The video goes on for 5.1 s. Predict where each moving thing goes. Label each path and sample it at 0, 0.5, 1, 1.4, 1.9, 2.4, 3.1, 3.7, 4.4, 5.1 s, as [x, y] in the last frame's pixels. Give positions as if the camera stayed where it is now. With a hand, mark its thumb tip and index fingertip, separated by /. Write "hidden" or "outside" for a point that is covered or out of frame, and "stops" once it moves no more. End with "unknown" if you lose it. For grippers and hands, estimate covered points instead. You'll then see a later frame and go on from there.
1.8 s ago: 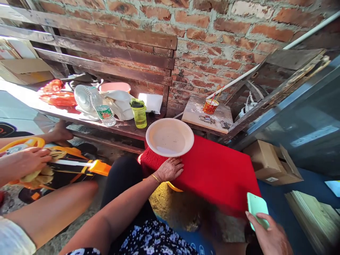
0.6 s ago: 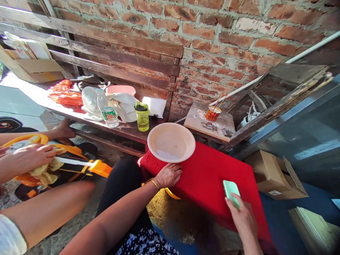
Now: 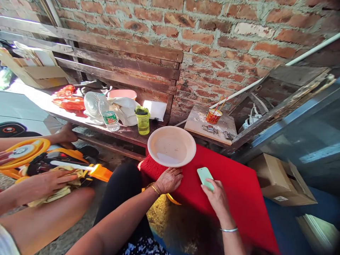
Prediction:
mint green scrub brush: [206, 179] [212, 178] [261, 199] [207, 161] [220, 156] [225, 166] [270, 195] [222, 176] [251, 200] [230, 198]
right hand: [206, 184]/[207, 181] [209, 183]/[211, 181] [252, 193]/[255, 198] [204, 164]/[206, 163] [217, 160]/[219, 159] [222, 169]/[224, 170] [259, 191]/[261, 194] [221, 183]/[221, 181] [252, 205]/[251, 203] [230, 207]/[229, 201]

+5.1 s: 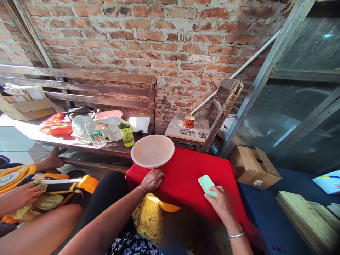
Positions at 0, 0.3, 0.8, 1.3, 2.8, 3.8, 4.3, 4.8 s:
mint green scrub brush: [208, 186] [257, 201] [243, 202] hidden hidden [186, 152] [205, 154] [218, 161]
right hand: [207, 193]/[208, 190] [251, 201]/[255, 205] [238, 204]/[242, 207] unknown

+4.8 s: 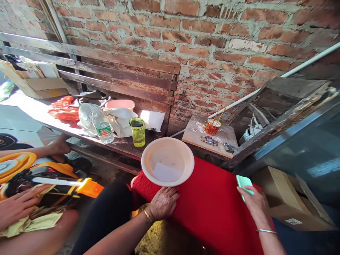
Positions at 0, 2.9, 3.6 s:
mint green scrub brush: [245, 186] [231, 229] [193, 194]
left hand: [174, 200]/[179, 197] [162, 208]/[164, 200] [162, 209]/[167, 195]
right hand: [240, 186]/[243, 188] [219, 227]/[221, 226] [187, 195]/[193, 196]

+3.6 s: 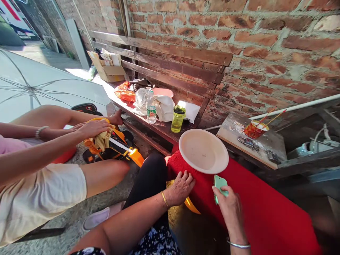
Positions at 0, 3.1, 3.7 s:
mint green scrub brush: [221, 188] hidden outside
left hand: [190, 190]/[194, 180] [210, 193]/[210, 184] [208, 190]/[210, 183]

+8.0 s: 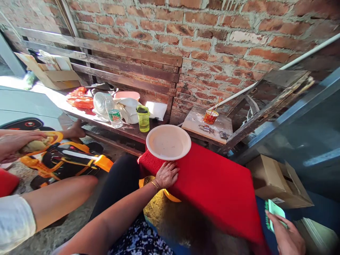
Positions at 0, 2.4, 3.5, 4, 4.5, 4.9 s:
mint green scrub brush: [276, 215] [227, 199] [254, 225] [239, 205] [225, 189] [228, 188]
left hand: [177, 174]/[180, 169] [185, 175]/[187, 168] stops
right hand: [269, 211]/[271, 216] [226, 204]/[226, 201] [249, 225]/[252, 226] unknown

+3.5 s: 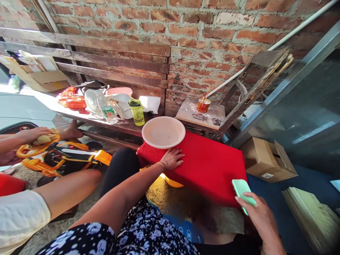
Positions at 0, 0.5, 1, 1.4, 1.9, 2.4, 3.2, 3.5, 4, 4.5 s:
mint green scrub brush: [244, 195] [231, 181] [219, 169] [221, 168] [245, 177] [193, 170] [202, 175] [251, 188] [197, 158] [254, 178]

